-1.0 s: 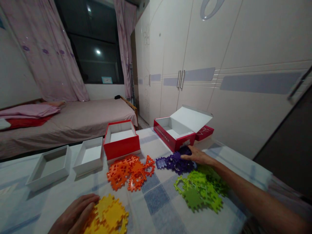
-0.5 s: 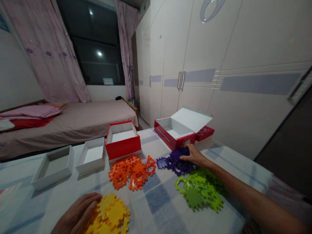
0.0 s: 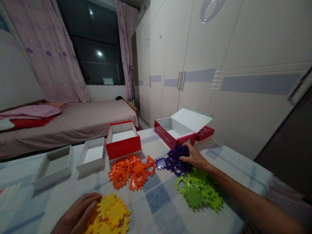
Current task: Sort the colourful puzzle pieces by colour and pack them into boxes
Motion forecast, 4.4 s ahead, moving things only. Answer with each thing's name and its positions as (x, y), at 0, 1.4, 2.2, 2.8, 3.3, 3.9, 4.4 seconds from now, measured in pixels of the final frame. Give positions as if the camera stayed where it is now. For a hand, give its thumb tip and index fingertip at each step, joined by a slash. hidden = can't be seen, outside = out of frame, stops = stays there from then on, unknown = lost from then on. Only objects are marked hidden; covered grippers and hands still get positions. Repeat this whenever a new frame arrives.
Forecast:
bunch of purple puzzle pieces: (181, 153) (171, 133) stops
small bunch of purple puzzle pieces: (164, 163) (164, 163) (163, 161) (166, 159) (178, 124) hidden hidden
pair of purple puzzle frames: hidden (165, 177) (165, 177) (165, 177) (165, 177) (162, 179) (158, 185)
right hand: (182, 157)/(182, 147) (186, 170)/(184, 165) (162, 164)/(163, 151) (164, 164)/(164, 156) (174, 121)/(181, 116) (174, 174)/(172, 170) (166, 182)/(163, 178)

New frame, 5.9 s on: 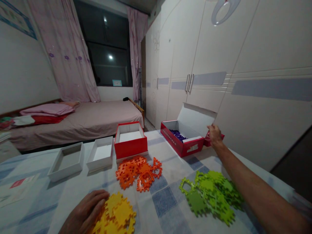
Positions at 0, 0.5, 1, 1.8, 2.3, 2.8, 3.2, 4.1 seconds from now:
red open box with white interior: (131, 140) (131, 140) (131, 140) (131, 140) (129, 140) (131, 128) (217, 138) (247, 170)
right hand: (208, 126)/(207, 124) (179, 138)/(183, 131) (179, 138)/(178, 133) (171, 131)/(176, 130) (139, 148)/(134, 138) (145, 133)/(147, 132) (262, 149)/(258, 158) (290, 183)/(289, 187)

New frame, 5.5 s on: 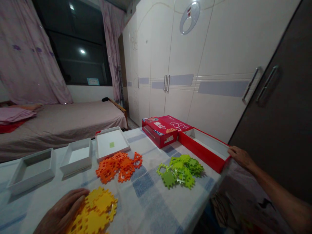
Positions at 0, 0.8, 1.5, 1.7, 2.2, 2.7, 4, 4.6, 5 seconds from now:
small bunch of green puzzle pieces: (196, 167) (192, 163) (186, 156) (192, 145) (198, 146) (204, 148) hidden hidden hidden
bunch of green puzzle pieces: (172, 175) (172, 175) (172, 175) (172, 175) (172, 175) (168, 172) (202, 135) (197, 141) (197, 141)
right hand: (228, 150)/(228, 154) (189, 163)/(191, 154) (183, 157)/(184, 150) (189, 146)/(190, 141) (192, 149)/(193, 138) (167, 179)/(166, 163) (202, 130)/(206, 127) (191, 171)/(193, 166) (178, 179)/(180, 177)

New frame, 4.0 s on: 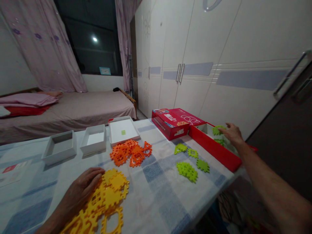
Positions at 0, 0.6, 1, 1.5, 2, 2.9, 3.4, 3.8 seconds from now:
bunch of green puzzle pieces: (218, 131) (213, 137) (213, 137) (213, 137) hidden hidden hidden hidden
stack of green puzzle pieces: (188, 171) (188, 171) (187, 171) (187, 170) (218, 140) stops
few green puzzle pieces: (185, 150) (185, 150) (185, 150) (185, 150) (185, 150) (180, 149) (180, 147) (178, 150)
right hand: (218, 126)/(223, 123) (201, 166)/(203, 162) (189, 172)/(190, 170) (186, 174)/(182, 158) (217, 128)/(220, 124) (180, 148)/(182, 147) (178, 145)/(180, 146) (178, 148)/(177, 144)

